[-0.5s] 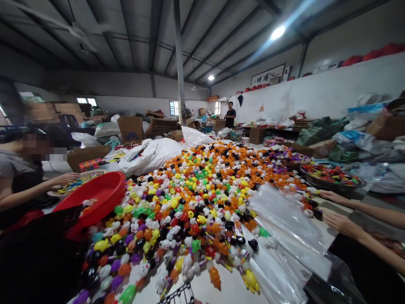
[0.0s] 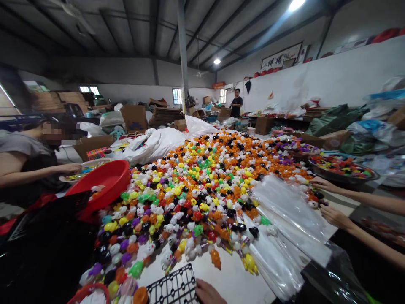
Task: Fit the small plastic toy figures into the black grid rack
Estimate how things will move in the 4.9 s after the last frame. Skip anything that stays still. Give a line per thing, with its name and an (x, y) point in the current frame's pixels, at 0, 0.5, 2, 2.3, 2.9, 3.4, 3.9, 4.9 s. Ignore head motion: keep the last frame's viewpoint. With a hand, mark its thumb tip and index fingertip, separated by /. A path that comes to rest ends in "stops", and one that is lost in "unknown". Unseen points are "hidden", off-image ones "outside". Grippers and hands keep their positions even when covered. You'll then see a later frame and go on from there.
black grid rack: (174, 289) outside outside outside (169, 303) outside outside (161, 301)
white toy figure with purple base: hidden hidden (177, 247) (180, 265) (175, 263) (153, 267) (145, 278) (131, 277)

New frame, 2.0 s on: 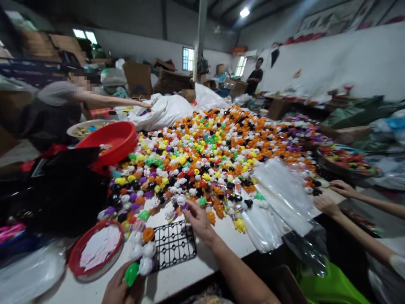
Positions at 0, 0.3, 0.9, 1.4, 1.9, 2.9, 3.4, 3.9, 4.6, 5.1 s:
black grid rack: (168, 246) (167, 248) (172, 239) (170, 242) (170, 243) (165, 237) (165, 233) stops
white toy figure with purple base: (184, 203) (185, 216) (180, 214) (160, 214) (153, 220) (142, 218) stops
white toy figure: hidden hidden hidden hidden hidden hidden (172, 232) (157, 244) (155, 251) (157, 251)
right hand: (183, 209)/(181, 202) (179, 222)/(180, 216) (169, 229)/(172, 222) (154, 225)/(155, 220) (156, 227)/(152, 226) (204, 211)/(199, 210) (170, 241)/(172, 238) (163, 253)/(163, 253) (167, 247)/(160, 246) (178, 209)/(174, 209)

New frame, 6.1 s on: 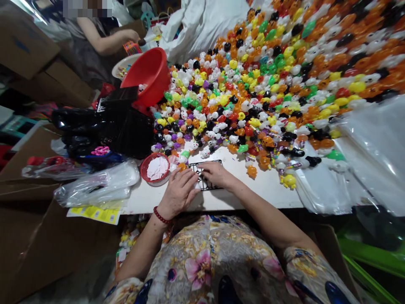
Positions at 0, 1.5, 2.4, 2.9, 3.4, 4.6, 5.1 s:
black toy figure: hidden hidden hidden (199, 141) (207, 154) hidden hidden
left hand: (196, 188)/(201, 176) (194, 185)/(198, 177) (202, 186)/(204, 171) (199, 185)/(200, 171) (195, 184)/(199, 166) (196, 179)/(200, 163) (194, 177)/(197, 166)
right hand: (203, 170)/(196, 169) (198, 180)/(194, 178) (200, 180)/(195, 181) (202, 146)/(197, 144) (211, 154)/(205, 154) (194, 164)/(187, 163) (196, 152)/(194, 153)

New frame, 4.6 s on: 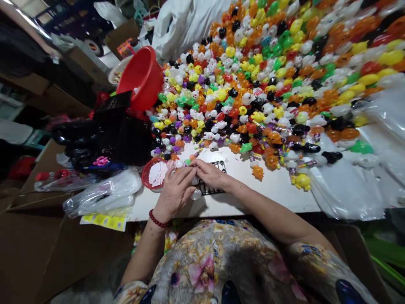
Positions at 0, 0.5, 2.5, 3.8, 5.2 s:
black grid rack: (206, 178) (207, 181) (207, 175) (205, 192) (203, 196)
green toy figure: (188, 161) (188, 161) hidden (194, 177) (238, 190)
left hand: (194, 187)/(198, 169) (192, 184)/(195, 172) (209, 183)/(200, 169) (193, 201)/(191, 178) (211, 218)/(216, 203)
right hand: (193, 169)/(186, 168) (196, 154)/(194, 155) (201, 174)/(203, 174) (202, 191)/(193, 179) (227, 188)/(225, 177)

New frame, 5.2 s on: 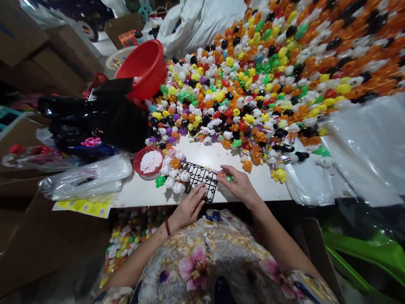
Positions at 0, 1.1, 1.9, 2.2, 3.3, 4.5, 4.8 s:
black grid rack: (196, 182) (195, 178) (196, 185) (196, 189) (205, 187) (201, 177) (201, 177)
green toy figure: (228, 177) (214, 167) (202, 161) (193, 160) hidden (191, 166) (191, 166)
left hand: (202, 202)/(209, 187) (217, 190)/(214, 191) (189, 204)/(194, 199) (188, 180)/(189, 163) (206, 188)/(200, 172) (224, 178)/(218, 180) (217, 180)/(215, 175)
right hand: (218, 177)/(217, 167) (208, 183)/(207, 186) (194, 172)/(194, 171) (193, 172)/(191, 173) unknown

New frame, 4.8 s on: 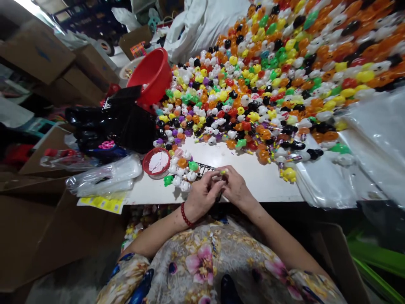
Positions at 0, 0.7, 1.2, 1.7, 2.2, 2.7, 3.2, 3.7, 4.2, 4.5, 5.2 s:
black grid rack: (204, 176) (204, 184) (205, 180) (205, 181) (204, 181) (204, 184) (203, 185) (207, 181) (202, 169) stops
orange toy figure: hidden hidden hidden (210, 152) (202, 149) (194, 151) (189, 155) (176, 156) stops
white toy figure: hidden hidden hidden hidden hidden hidden hidden (218, 137) (215, 170) (207, 175) (204, 179)
left hand: (218, 179)/(217, 174) (192, 167)/(196, 154) (194, 168)/(197, 158) (194, 168)/(197, 157) (194, 168)/(197, 157) (194, 167)/(197, 155) (193, 171)/(197, 155) (205, 198)/(213, 193) (204, 194)/(211, 185) (197, 198)/(203, 187) (198, 197)/(204, 186)
right hand: (217, 179)/(212, 172) (197, 167)/(192, 166) (239, 155)/(234, 153) (230, 164)/(227, 162) (200, 163)/(201, 162) (201, 166)/(197, 163) (204, 163)/(200, 160) (221, 140)/(218, 139) (204, 178)/(207, 176) (201, 182)/(203, 183) (204, 184)/(200, 185)

